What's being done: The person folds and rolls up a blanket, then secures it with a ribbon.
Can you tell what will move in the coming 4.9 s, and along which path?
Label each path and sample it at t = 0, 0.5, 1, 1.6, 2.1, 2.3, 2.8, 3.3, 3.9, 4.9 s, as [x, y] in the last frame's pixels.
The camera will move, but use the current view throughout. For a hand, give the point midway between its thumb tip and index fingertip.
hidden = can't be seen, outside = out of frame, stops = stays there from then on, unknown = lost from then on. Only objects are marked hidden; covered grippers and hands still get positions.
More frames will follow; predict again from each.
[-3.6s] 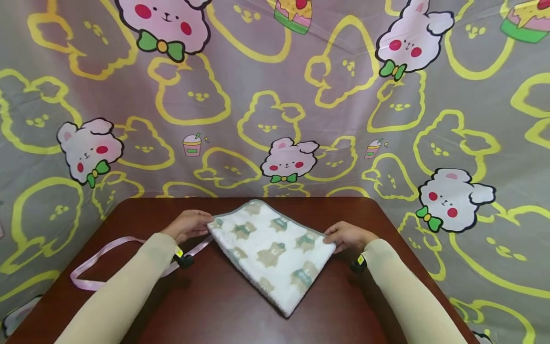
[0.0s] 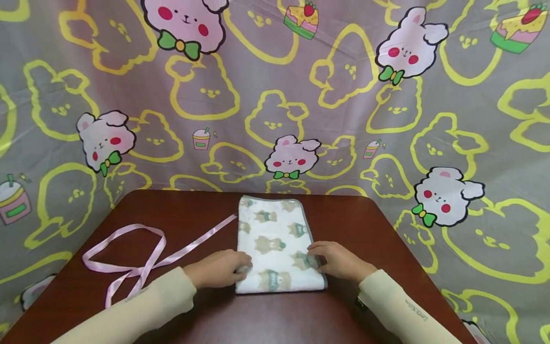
left hand: [248, 272] [243, 284] [244, 291] [243, 291] [241, 286] [240, 284] [241, 281] [244, 271] [244, 258] [243, 253]
right hand: [313, 262] [313, 277] [314, 283] [313, 285] [317, 282] [318, 281] [317, 276] [319, 270] [321, 259] [314, 252]

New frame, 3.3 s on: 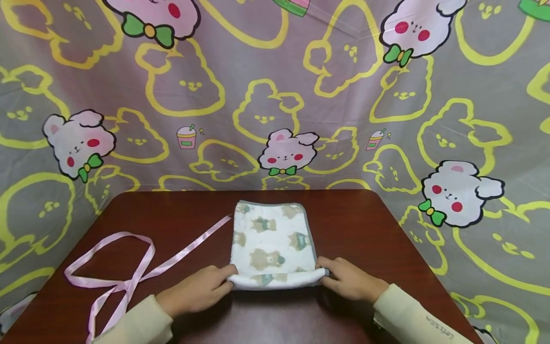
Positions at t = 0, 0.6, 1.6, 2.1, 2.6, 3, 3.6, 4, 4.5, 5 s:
left hand: [234, 284] [234, 270] [234, 263] [236, 265] [237, 266] [238, 268] [246, 269] [252, 290] [257, 278] [246, 265]
right hand: [317, 280] [319, 268] [312, 259] [312, 263] [311, 262] [311, 264] [305, 266] [297, 282] [300, 282] [300, 285]

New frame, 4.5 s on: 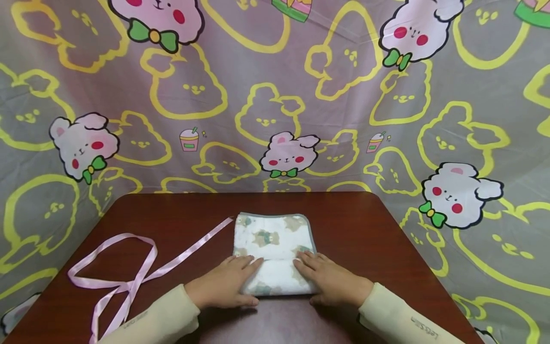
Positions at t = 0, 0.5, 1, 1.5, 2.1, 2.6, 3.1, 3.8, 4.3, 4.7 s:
left hand: [259, 278] [248, 265] [253, 277] [244, 281] [240, 281] [238, 281] [239, 276] [238, 264] [238, 266] [243, 260]
right hand: [301, 283] [302, 286] [309, 286] [311, 280] [312, 274] [314, 275] [317, 263] [317, 253] [310, 260] [308, 257]

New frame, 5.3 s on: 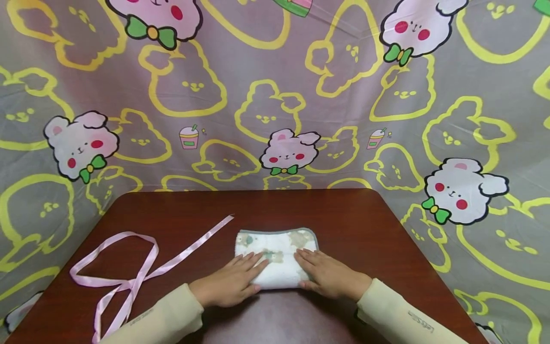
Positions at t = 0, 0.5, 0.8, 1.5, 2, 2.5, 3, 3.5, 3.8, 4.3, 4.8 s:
left hand: [264, 275] [259, 281] [253, 281] [249, 277] [247, 278] [245, 272] [245, 281] [245, 280] [243, 272] [243, 260] [245, 254]
right hand: [297, 270] [304, 277] [309, 276] [317, 275] [318, 275] [320, 268] [320, 276] [320, 279] [321, 263] [321, 254] [320, 247]

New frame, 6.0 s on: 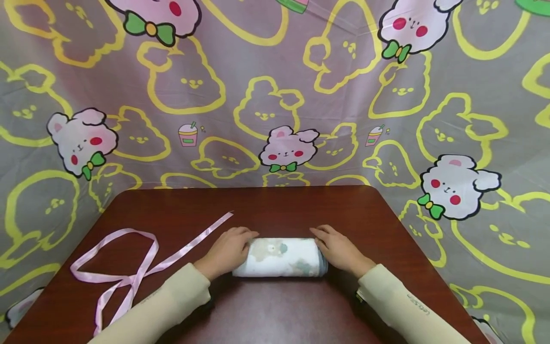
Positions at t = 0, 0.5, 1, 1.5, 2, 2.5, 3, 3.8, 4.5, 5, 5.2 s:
left hand: [253, 240] [276, 242] [276, 251] [275, 263] [261, 269] [261, 261] [247, 245] [243, 257] [247, 275] [251, 281] [251, 285]
right hand: [311, 236] [291, 239] [289, 255] [291, 266] [299, 266] [300, 259] [321, 254] [319, 254] [310, 241] [302, 233] [296, 229]

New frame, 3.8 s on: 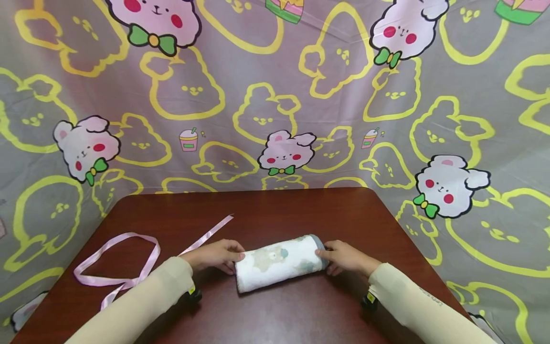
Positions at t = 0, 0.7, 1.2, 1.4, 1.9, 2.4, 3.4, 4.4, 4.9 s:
white bear-print blanket: [279, 264] [279, 264] [277, 264] [275, 263] [271, 261] [271, 260] [269, 260] stops
left hand: [244, 258] [248, 274] [252, 280] [252, 284] [255, 290] [258, 287] [257, 288] [233, 266] [190, 252]
right hand: [317, 254] [309, 241] [300, 233] [294, 229] [280, 221] stops

